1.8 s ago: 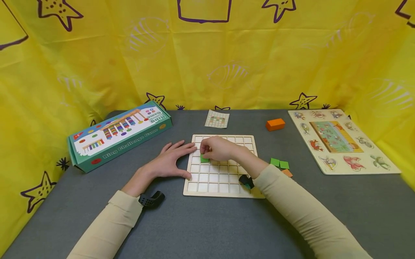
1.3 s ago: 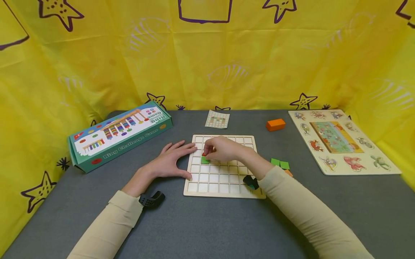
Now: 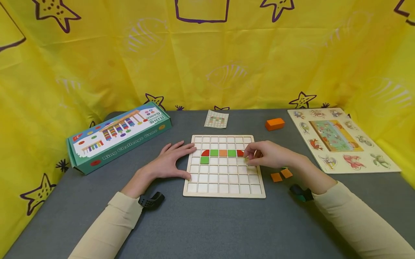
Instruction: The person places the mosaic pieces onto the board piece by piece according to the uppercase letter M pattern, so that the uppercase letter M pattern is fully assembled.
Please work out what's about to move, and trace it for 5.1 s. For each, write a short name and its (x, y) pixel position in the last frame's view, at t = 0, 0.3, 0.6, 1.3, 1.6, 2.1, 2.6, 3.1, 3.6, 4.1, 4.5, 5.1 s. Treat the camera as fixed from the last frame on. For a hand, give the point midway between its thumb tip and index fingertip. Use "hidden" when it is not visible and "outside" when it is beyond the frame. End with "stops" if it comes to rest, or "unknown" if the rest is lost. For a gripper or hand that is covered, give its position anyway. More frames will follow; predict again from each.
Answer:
orange square mosaic tile: (276, 177) (276, 177) (276, 177) (274, 177) (271, 173) (261, 165) (240, 163) (218, 164) (206, 166) stops
right hand: (245, 162) (259, 169) (269, 176) (273, 179) (270, 177) (259, 167) (238, 164) (216, 164) (202, 165) (201, 168) (206, 164) (231, 159)

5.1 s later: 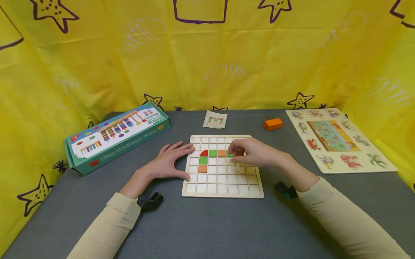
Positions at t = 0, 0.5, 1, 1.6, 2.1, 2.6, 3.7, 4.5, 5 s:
green square mosaic tile: hidden hidden hidden (272, 161) (267, 160) (254, 158) (222, 160) stops
right hand: (229, 159) (252, 159) (265, 160) (269, 163) (265, 161) (250, 158) (220, 159) (221, 158) (235, 156)

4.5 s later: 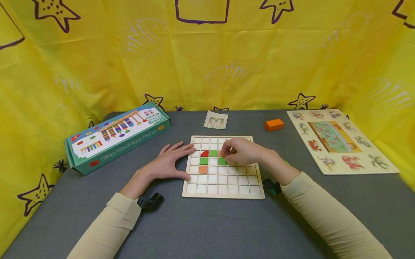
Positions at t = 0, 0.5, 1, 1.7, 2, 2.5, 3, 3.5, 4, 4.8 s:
green square mosaic tile: (287, 163) (287, 163) (287, 163) (287, 163) (285, 165) (282, 165) (269, 161) (250, 161) (241, 161) (241, 161)
right hand: (222, 159) (236, 157) (256, 160) (279, 165) (283, 167) (281, 165) (267, 160) (248, 159) (238, 160) (255, 158)

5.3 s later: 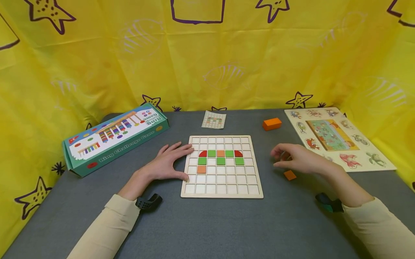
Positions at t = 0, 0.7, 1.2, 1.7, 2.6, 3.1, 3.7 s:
orange square mosaic tile: (290, 175) (290, 175) (289, 175) (280, 173) (245, 167) (240, 169) (240, 170)
right hand: (271, 163) (282, 174) (284, 178) (275, 174) (241, 167) (237, 168) (240, 167)

